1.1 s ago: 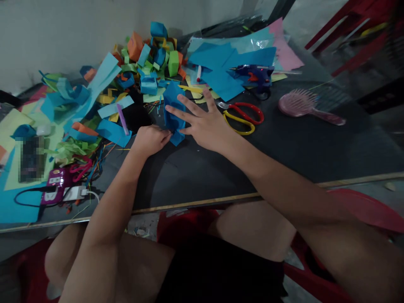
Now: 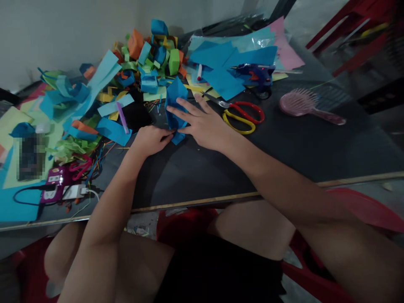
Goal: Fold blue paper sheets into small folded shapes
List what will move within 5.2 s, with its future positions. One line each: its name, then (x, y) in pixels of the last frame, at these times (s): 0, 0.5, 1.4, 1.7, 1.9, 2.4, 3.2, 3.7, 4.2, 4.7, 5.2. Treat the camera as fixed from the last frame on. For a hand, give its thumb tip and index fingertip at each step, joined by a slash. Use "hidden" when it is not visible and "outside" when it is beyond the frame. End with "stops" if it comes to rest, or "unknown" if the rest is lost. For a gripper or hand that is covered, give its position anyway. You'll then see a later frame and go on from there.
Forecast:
folded blue paper: (177, 110) (177, 108) (180, 108) (178, 110) (180, 108) (179, 107) (178, 106) (186, 112) (182, 110) (173, 110) (173, 116)
left hand: (170, 135)/(172, 132) (172, 135)/(178, 131) (182, 137)/(176, 136) (181, 137)/(175, 136) (180, 136)/(175, 134) (180, 134)/(172, 137) (179, 136)/(170, 140) (181, 143)/(176, 139) (180, 143)/(175, 138) (168, 140)/(168, 133) (169, 146)/(168, 134)
right hand: (186, 132)/(168, 132) (188, 132)/(169, 132) (189, 124)/(174, 118) (187, 122)/(174, 121) (187, 125)/(172, 120) (188, 121)/(174, 122) (190, 127)/(183, 121) (189, 143)/(185, 133) (187, 142)/(183, 134) (187, 140)/(179, 136) (188, 141)/(181, 133)

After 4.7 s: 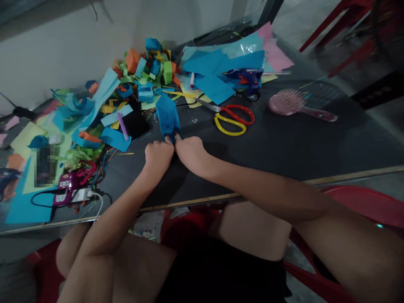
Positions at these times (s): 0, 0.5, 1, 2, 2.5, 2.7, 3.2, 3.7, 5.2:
folded blue paper: (168, 117) (169, 122) (176, 123) (171, 131) (172, 131) (170, 130) (167, 119) (167, 124) (167, 127)
left hand: (165, 145)/(166, 139) (167, 150)/(166, 139) (166, 150)/(170, 140) (173, 150)/(164, 142) (172, 149)/(166, 140) (169, 148)/(165, 140) (166, 139)/(162, 144) (164, 131)/(158, 143) (169, 133)/(157, 149)
right hand: (182, 144)/(176, 140) (183, 145)/(177, 137) (188, 137)/(179, 137) (180, 148)/(179, 138) (174, 148)/(179, 136) (173, 146)/(178, 135) (179, 142)/(179, 136) (173, 134)/(176, 136) (174, 143)/(180, 141)

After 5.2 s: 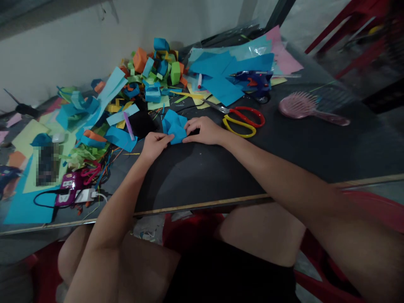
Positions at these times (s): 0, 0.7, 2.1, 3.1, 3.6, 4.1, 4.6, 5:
left hand: (177, 132)/(164, 149) (176, 130)/(166, 146) (176, 140)/(172, 137) (179, 146)/(175, 143) (178, 147)/(175, 143) (181, 149)/(174, 144) (180, 143)/(176, 145) (176, 141)/(175, 143)
right hand: (181, 143)/(187, 141) (180, 141)/(184, 140) (179, 134)/(179, 134) (179, 139)/(180, 137) (180, 139)/(180, 138) (179, 143)/(180, 142) (180, 141)/(182, 142) (180, 140)/(179, 139)

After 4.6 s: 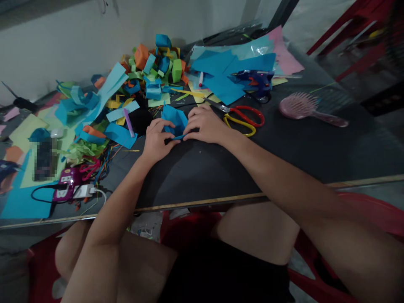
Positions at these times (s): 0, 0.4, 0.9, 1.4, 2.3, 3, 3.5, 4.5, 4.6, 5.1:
folded blue paper: (175, 123) (174, 125) (177, 122) (176, 123) (176, 127) (182, 143) (181, 139) (181, 148) (182, 148) (178, 140)
left hand: (180, 141)/(175, 143) (176, 139)/(174, 141) (175, 141)/(171, 141) (175, 141)/(173, 140) (174, 142)/(173, 141) (163, 130)/(167, 133) (176, 151)/(172, 140) (176, 149)/(176, 145) (178, 150)/(177, 143) (176, 142)/(172, 143)
right hand: (180, 139)/(182, 140) (180, 138)/(179, 137) (178, 139)/(183, 141) (180, 140)/(182, 142) (175, 144)/(179, 145) (184, 132)/(179, 127) (187, 121)/(177, 120) (188, 149)/(185, 152) (185, 148)/(182, 151) (182, 142)/(177, 145)

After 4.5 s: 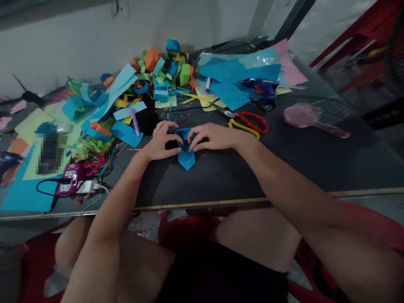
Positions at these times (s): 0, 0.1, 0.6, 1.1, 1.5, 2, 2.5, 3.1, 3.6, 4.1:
folded blue paper: (186, 149) (187, 149) (184, 141) (185, 139) (185, 139) (184, 137) (184, 139) (185, 139) (187, 140) (189, 139)
right hand: (192, 150)/(190, 153) (190, 149)/(186, 152) (187, 143)/(182, 146) (191, 142)/(188, 146) (190, 142)/(187, 144) (190, 136)/(183, 131) (190, 132)/(188, 136) (190, 136)/(185, 138) (198, 139)/(190, 143) (201, 142)/(192, 141)

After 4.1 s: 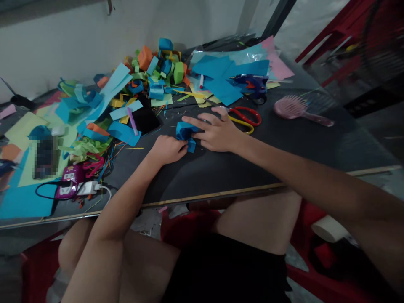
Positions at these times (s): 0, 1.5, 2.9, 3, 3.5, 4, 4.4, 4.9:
folded blue paper: (187, 136) (188, 134) (179, 134) (179, 134) (181, 133) (177, 135) stops
left hand: (185, 147)/(182, 146) (185, 144)/(182, 144) (169, 139)/(168, 141) (170, 138)/(168, 140) (169, 140)/(171, 139) (169, 139)/(165, 143) (173, 140)/(166, 144) (171, 139)/(165, 137)
right hand: (199, 138)/(190, 138) (196, 142)/(194, 142) (189, 144)/(189, 142) (189, 144)/(188, 141) (188, 145)/(190, 144) (189, 144)/(188, 142) (189, 143)/(188, 140) (189, 140)/(185, 137)

